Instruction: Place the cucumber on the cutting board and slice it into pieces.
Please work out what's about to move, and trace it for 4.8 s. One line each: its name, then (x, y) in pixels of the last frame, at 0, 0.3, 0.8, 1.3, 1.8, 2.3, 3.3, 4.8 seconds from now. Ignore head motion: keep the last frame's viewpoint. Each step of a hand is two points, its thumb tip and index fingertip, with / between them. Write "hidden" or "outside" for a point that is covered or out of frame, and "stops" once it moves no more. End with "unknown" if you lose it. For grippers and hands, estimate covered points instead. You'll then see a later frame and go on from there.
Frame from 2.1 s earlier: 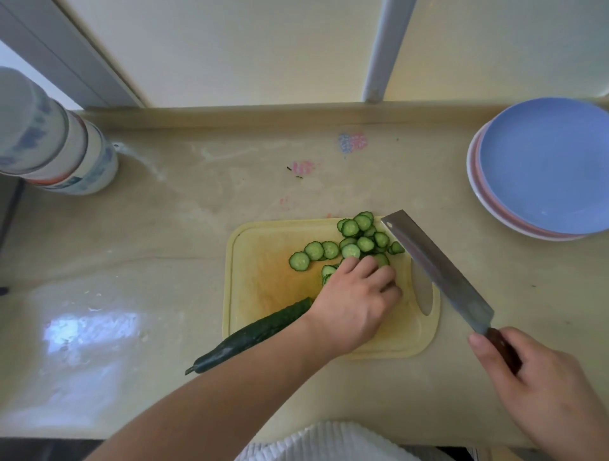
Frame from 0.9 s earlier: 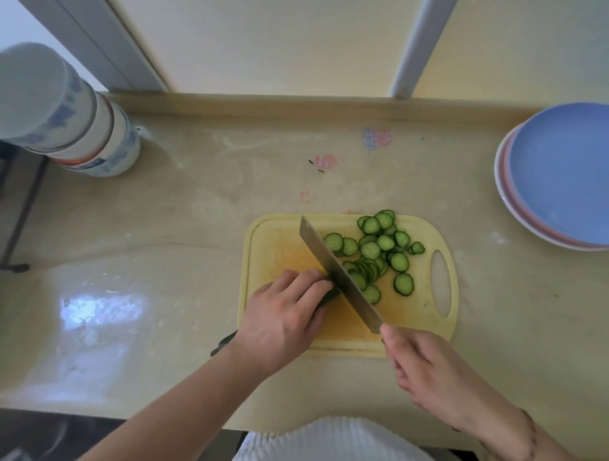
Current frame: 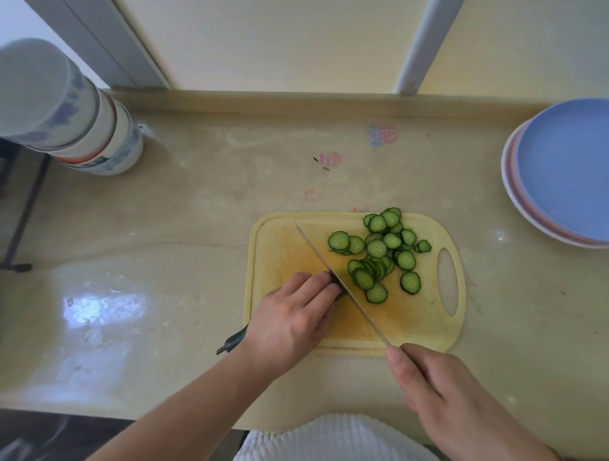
cleaver with wooden handle: (346, 290) (345, 286) (349, 266) (338, 276) (342, 265) (334, 272) (332, 273) (339, 258)
right hand: (397, 357)/(417, 389) (389, 347)/(409, 386) (388, 318)/(407, 359) (380, 329)/(403, 373) (379, 319)/(400, 357) (373, 325)/(395, 367) (374, 328)/(397, 371) (371, 306)/(390, 350)

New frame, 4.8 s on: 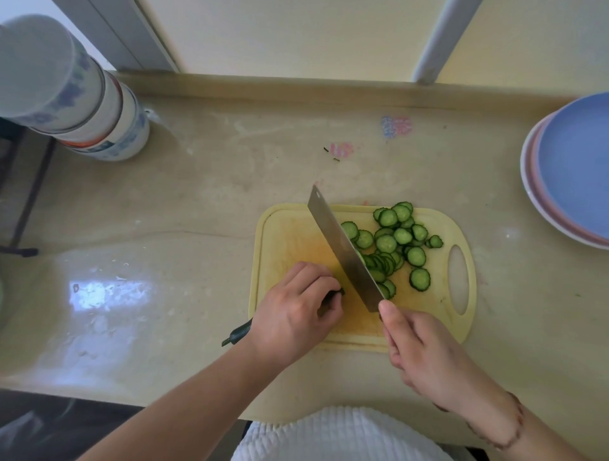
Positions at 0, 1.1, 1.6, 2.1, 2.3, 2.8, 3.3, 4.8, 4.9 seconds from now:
cleaver with wooden handle: (348, 253) (337, 259) (324, 260) (331, 257) (326, 261) (338, 250) (324, 261) (378, 270) (384, 272)
dark green cucumber: (285, 310) (281, 312) (280, 313) (277, 311) (276, 310) (273, 309) (271, 309) (316, 315) (316, 315)
left hand: (334, 288)/(333, 286) (329, 287)/(330, 287) (330, 288)/(331, 289) (328, 288)/(327, 289) (328, 288)/(326, 291) (331, 289)/(329, 292) (328, 290)/(324, 292) (419, 305)/(437, 283) (422, 301)/(437, 283)
right hand: (381, 303)/(398, 348) (374, 311)/(394, 358) (359, 315)/(381, 356) (371, 314)/(392, 359) (369, 320)/(391, 363) (373, 296)/(391, 338) (364, 318)/(387, 364) (429, 347)/(458, 354) (432, 349)/(463, 356)

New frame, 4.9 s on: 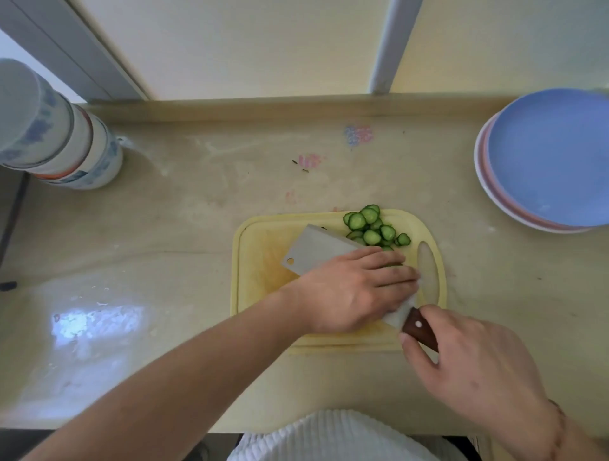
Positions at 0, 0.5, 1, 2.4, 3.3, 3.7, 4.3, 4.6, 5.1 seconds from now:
cleaver with wooden handle: (354, 273) (432, 310) (406, 326) (329, 282) (324, 275) (328, 273) (322, 268) (331, 262) (321, 269)
pile of cucumber slices: (372, 231) (372, 244) (358, 255) stops
left hand: (392, 297)/(406, 279) (365, 259)/(372, 247) (302, 285)/(291, 279) (317, 298)/(321, 288) stops
right hand: (403, 342)/(432, 346) (481, 397)/(504, 387) (467, 395)/(483, 404) (365, 337)/(384, 366) (362, 324)/(381, 362) (371, 334)/(392, 372) (358, 315)/(376, 351) (367, 317)/(387, 356) (358, 326)/(379, 364)

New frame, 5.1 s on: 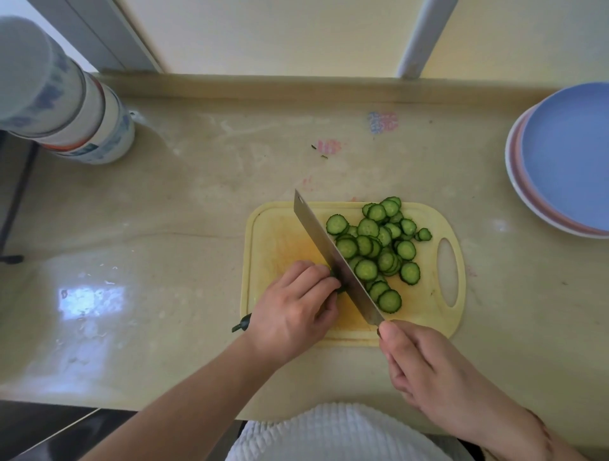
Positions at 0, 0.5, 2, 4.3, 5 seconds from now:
cleaver with wooden handle: (341, 261) (337, 257) (326, 257) (400, 273) (332, 267)
right hand: (379, 324)/(397, 363) (376, 316)/(392, 357) (363, 311)/(380, 351) (478, 353)/(464, 371) (370, 325)/(390, 358)

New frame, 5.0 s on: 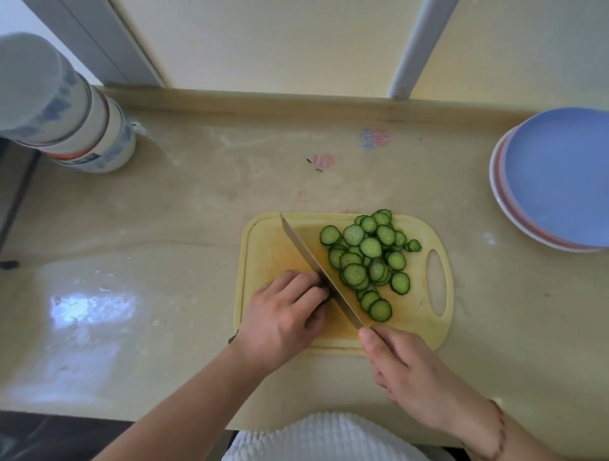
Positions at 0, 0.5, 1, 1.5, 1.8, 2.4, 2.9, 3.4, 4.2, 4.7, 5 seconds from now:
cleaver with wooden handle: (324, 276) (334, 285) (323, 275) (325, 275) (322, 280) (325, 266) (314, 269) (315, 264) (317, 260) (311, 270) (304, 264)
left hand: (319, 297)/(322, 294) (318, 296)/(318, 296) (318, 298)/(319, 294) (318, 294)/(315, 294) (319, 292)/(318, 294) (317, 293)/(315, 294) (317, 292)/(312, 298) (315, 292)/(311, 296) (314, 294)/(313, 296) (311, 294)/(308, 300) (314, 294)/(308, 302)
right hand: (360, 332)/(379, 365) (379, 352)/(401, 383) (358, 330)/(375, 365) (368, 342)/(388, 378) (364, 343)/(379, 380) (362, 328)/(378, 364) (350, 327)/(370, 365) (352, 324)/(367, 363) (352, 310)/(365, 346) (351, 335)/(373, 371) (337, 317)/(356, 352)

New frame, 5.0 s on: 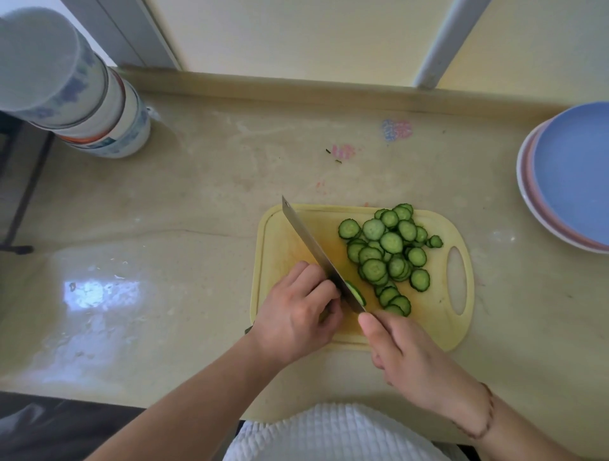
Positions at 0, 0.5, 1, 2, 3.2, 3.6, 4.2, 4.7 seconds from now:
cleaver with wooden handle: (325, 259) (335, 259) (332, 260) (351, 255) (401, 285) (459, 306) (355, 278) (370, 279)
dark green cucumber: (292, 307) (292, 305) (291, 306) (302, 307) (302, 307) (302, 307) (277, 310) (299, 307)
left hand: (333, 289)/(327, 297) (329, 289)/(324, 294) (329, 286)/(325, 294) (381, 325)/(392, 298) (378, 265)/(384, 259) (352, 245)/(356, 232) (305, 311)/(297, 286) (328, 303)/(328, 281)
right hand: (360, 313)/(378, 349) (377, 322)/(393, 364) (367, 321)/(382, 363) (398, 334)/(414, 335) (444, 351)/(464, 350) (523, 382)/(534, 375) (405, 332)/(406, 364) (420, 337)/(428, 367)

